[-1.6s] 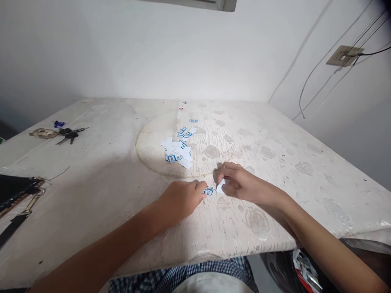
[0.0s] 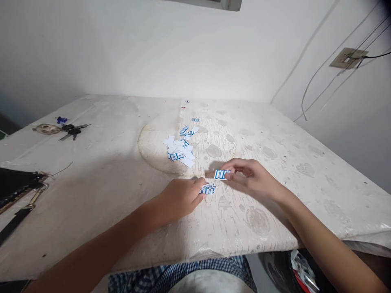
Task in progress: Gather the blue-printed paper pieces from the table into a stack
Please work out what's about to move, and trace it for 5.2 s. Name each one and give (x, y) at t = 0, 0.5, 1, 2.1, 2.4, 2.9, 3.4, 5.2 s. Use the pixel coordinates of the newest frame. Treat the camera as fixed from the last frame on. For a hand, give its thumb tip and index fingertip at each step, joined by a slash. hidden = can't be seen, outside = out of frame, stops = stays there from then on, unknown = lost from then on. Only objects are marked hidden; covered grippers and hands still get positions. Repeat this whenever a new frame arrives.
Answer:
blue-printed paper piece: (222, 175) (208, 189) hidden hidden hidden hidden hidden hidden
left hand: (203, 194)/(201, 194) (199, 201)/(197, 199) (202, 194)/(202, 195) (196, 194)/(197, 197) stops
right hand: (227, 177)/(220, 176) (214, 192)/(205, 190) (210, 172)/(202, 167) (188, 157)/(175, 155) (198, 164)/(186, 164) (164, 153)/(160, 144) (194, 163)/(188, 156) (168, 134)/(163, 142)

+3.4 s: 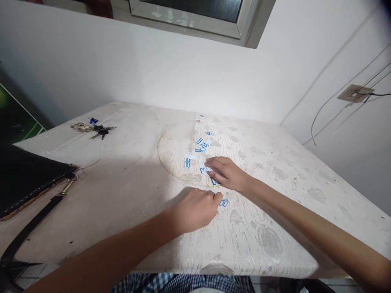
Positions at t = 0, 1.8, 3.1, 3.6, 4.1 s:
blue-printed paper piece: hidden hidden hidden (230, 180) (236, 168)
right hand: (210, 172)/(204, 165) (189, 143)/(183, 149) (226, 165)/(221, 176) (236, 181)/(231, 181) (242, 162)/(240, 162)

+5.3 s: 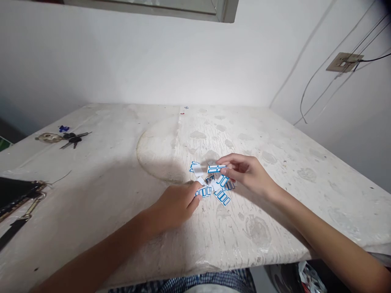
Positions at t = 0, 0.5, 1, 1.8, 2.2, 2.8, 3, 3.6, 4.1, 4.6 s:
blue-printed paper piece: (216, 169) (206, 191) hidden hidden hidden hidden hidden hidden hidden hidden
blue-printed paper piece: (222, 197) (222, 197) (222, 197) (219, 197) (218, 197) (220, 198) (220, 197) (206, 194) hidden hidden
left hand: (199, 196)/(200, 195) (202, 207)/(201, 197) (199, 197)/(201, 193) (200, 200)/(202, 195) (197, 198)/(203, 195) (197, 199)/(204, 194) (198, 199)/(204, 194) (199, 205)/(204, 193) (198, 198)/(203, 193) (196, 198)/(204, 192)
right hand: (220, 169)/(216, 165) (212, 194)/(216, 196) (217, 185)/(214, 186) (209, 195)/(214, 197) (223, 201)/(216, 191) (231, 206)/(217, 197) (226, 205)/(216, 197) (221, 194)/(210, 200) (222, 187)/(211, 188) (225, 192)/(211, 183)

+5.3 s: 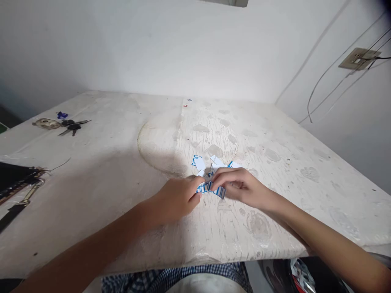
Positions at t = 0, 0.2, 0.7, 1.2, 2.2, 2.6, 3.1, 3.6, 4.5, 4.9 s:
blue-printed paper piece: hidden hidden (223, 185) (227, 182) (217, 186) (208, 188) hidden hidden hidden hidden
right hand: (222, 184)/(213, 194) (219, 188)/(209, 192) (210, 188)/(205, 178) (225, 186)/(215, 178) (223, 186)/(213, 185) (211, 202)/(209, 203) (212, 199)/(204, 198) (215, 191)/(205, 192) (210, 191)/(201, 181) (213, 190)/(201, 184)

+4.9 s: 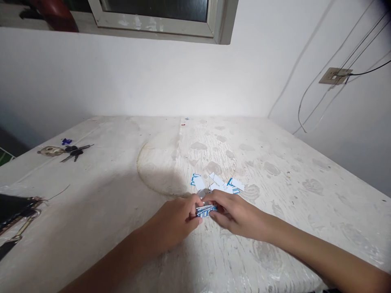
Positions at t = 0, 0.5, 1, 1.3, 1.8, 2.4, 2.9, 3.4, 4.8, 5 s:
blue-printed paper piece: hidden hidden hidden hidden (227, 191) (220, 185) (224, 183) (215, 209) hidden hidden
left hand: (200, 218)/(201, 213) (203, 216)/(202, 209) (202, 208)/(201, 213) (205, 220)/(203, 217) (202, 212)/(198, 220) (203, 213)/(197, 220) (203, 213)/(198, 218) (202, 212)/(193, 218) (206, 214)/(201, 219) (205, 214)/(201, 219)
right hand: (215, 213)/(202, 207) (214, 213)/(203, 210) (214, 213)/(212, 217) (211, 212)/(211, 217) (227, 186)/(222, 178) (220, 185)/(227, 193) (224, 186)/(225, 187) (217, 208)/(211, 201) (213, 200)/(208, 192) (210, 186)/(199, 178)

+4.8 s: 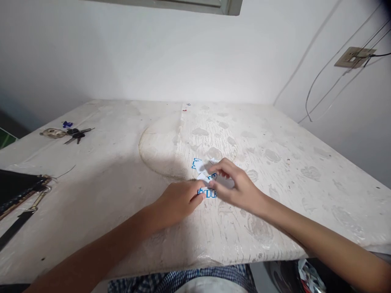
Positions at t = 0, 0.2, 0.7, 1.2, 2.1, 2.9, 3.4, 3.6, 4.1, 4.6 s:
blue-printed paper piece: (199, 165) (199, 165) (197, 167) (197, 167) (197, 167) (201, 164) (206, 191) hidden hidden hidden
blue-printed paper piece: (195, 164) (195, 164) (195, 164) (195, 164) (195, 164) (195, 164) (195, 164) (195, 164) (193, 167) (203, 193)
left hand: (204, 194)/(199, 198) (204, 194)/(200, 198) (203, 195)/(198, 199) (203, 195)/(198, 200) (201, 195)/(195, 201) (202, 196)/(195, 201) (204, 205)/(196, 202) (202, 196)/(196, 202) (199, 197)/(195, 201) (200, 204)/(194, 202)
right hand: (212, 181)/(207, 174) (209, 169)/(198, 161) (199, 171)/(194, 165) (200, 171)/(195, 167) (199, 175)/(196, 165) (204, 168)/(201, 169) (218, 198)/(203, 206) (222, 181)/(213, 191) (201, 170)/(196, 169) (212, 195)/(218, 198)

